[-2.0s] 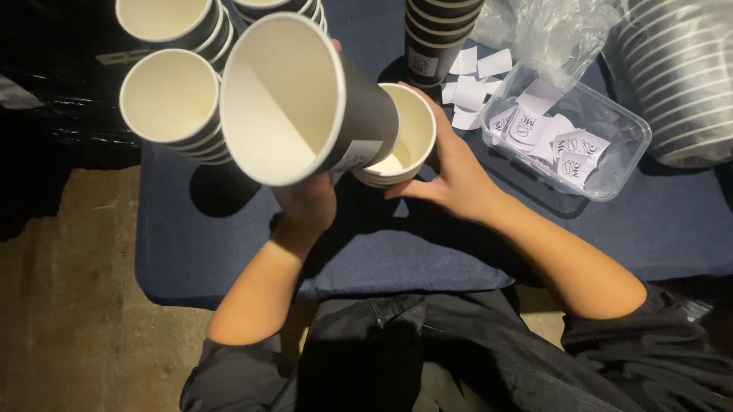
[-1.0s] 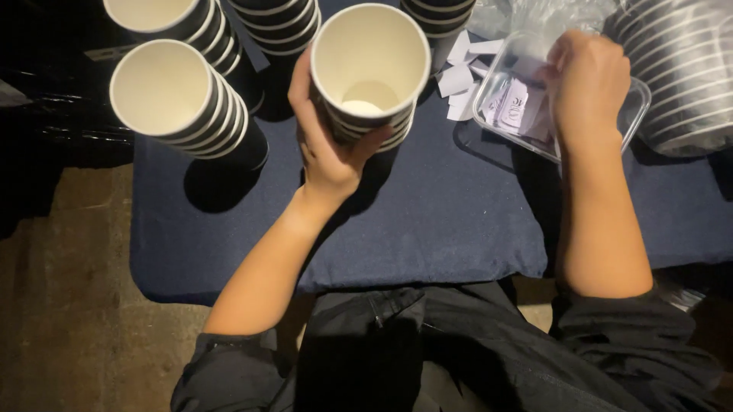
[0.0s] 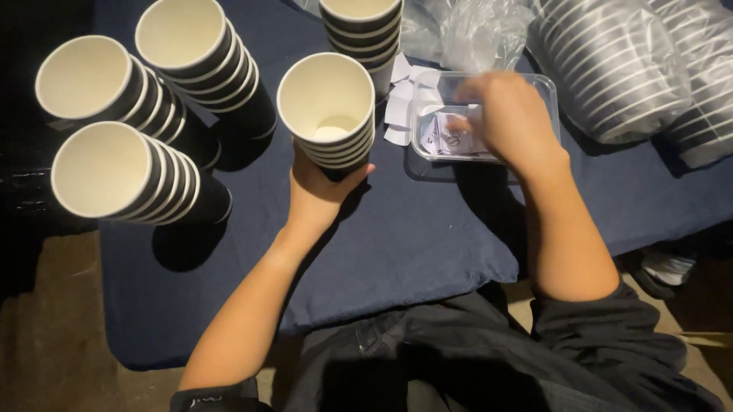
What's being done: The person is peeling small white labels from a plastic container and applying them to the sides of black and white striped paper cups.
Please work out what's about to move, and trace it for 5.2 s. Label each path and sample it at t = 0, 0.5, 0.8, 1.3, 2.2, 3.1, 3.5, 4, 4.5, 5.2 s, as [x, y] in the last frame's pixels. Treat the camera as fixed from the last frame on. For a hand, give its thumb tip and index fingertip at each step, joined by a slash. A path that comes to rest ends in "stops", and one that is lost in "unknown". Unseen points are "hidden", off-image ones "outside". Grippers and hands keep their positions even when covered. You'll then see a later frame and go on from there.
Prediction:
single black paper cup with label: [326, 101] [326, 103] [303, 100] stops
stack of black paper cups: [332, 132] [331, 137] [312, 130] stops
small white logo label: hidden [471, 112] [467, 101] [388, 189] [357, 162] [350, 164] [350, 163] [350, 164] [350, 162] [368, 157]
left hand: [368, 167]/[316, 123] [368, 168]/[314, 125] [362, 162]/[241, 125] [372, 195]/[376, 192] [359, 183]/[355, 174] [341, 202]/[358, 187] [332, 203]/[355, 188] [331, 206]/[358, 188] [339, 205]/[358, 184] [352, 177]/[349, 184]
right hand: [450, 130]/[460, 102] [464, 113]/[463, 109] [493, 98]/[469, 91] [387, 168]/[385, 153] [371, 183]/[371, 177] [373, 192]/[371, 182] [374, 191]/[372, 182] [375, 192]/[373, 182] [374, 189]/[373, 184] [435, 95]/[437, 99]

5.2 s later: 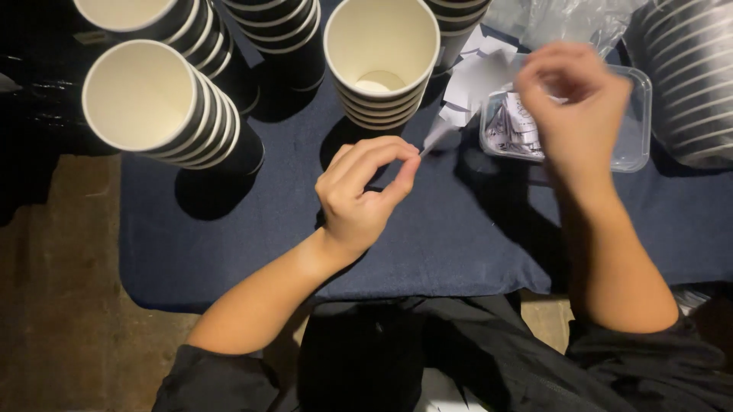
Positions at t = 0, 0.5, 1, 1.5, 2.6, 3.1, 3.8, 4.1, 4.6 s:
stack of black paper cups: [380, 88] [380, 88] [380, 88] [380, 88] [385, 91] [392, 87] [409, 84] stops
small white logo label: [438, 133] [436, 131] [429, 134] [438, 129] [435, 183] [382, 251] [435, 155] [436, 148] [436, 146]
left hand: [413, 152]/[409, 160] [418, 155]/[413, 162] [432, 169]/[426, 172] [428, 159]/[309, 143] [368, 135]/[401, 105] [353, 122]/[390, 106] [401, 136]/[403, 92] stops
right hand: [518, 73]/[521, 79] [539, 53]/[525, 33] [440, 156]/[446, 153] [453, 136]/[485, 108] [445, 167]/[475, 138] [414, 245]/[411, 245] [451, 144]/[493, 116] [453, 136]/[498, 117] [450, 135]/[498, 115]

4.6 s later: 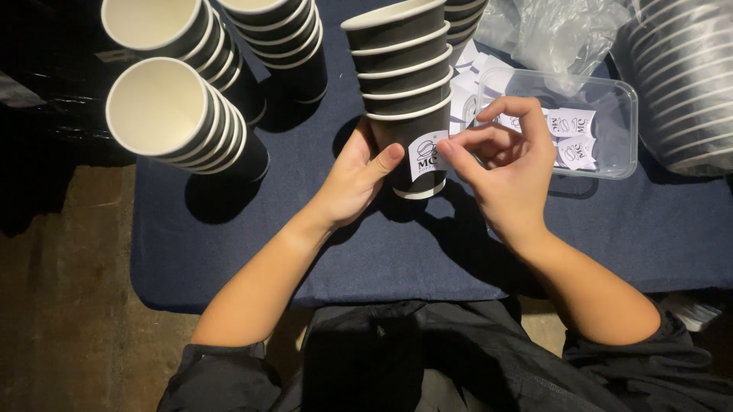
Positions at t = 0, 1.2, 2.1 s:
stack of black paper cups: [404, 97] [385, 94] [386, 88]
small white logo label: [428, 153] [409, 144] hidden
left hand: [398, 147]/[402, 102] [360, 131]/[404, 106] [417, 168]/[370, 107]
right hand: [441, 143]/[484, 124] [380, 201]/[445, 98] [426, 192]/[463, 86]

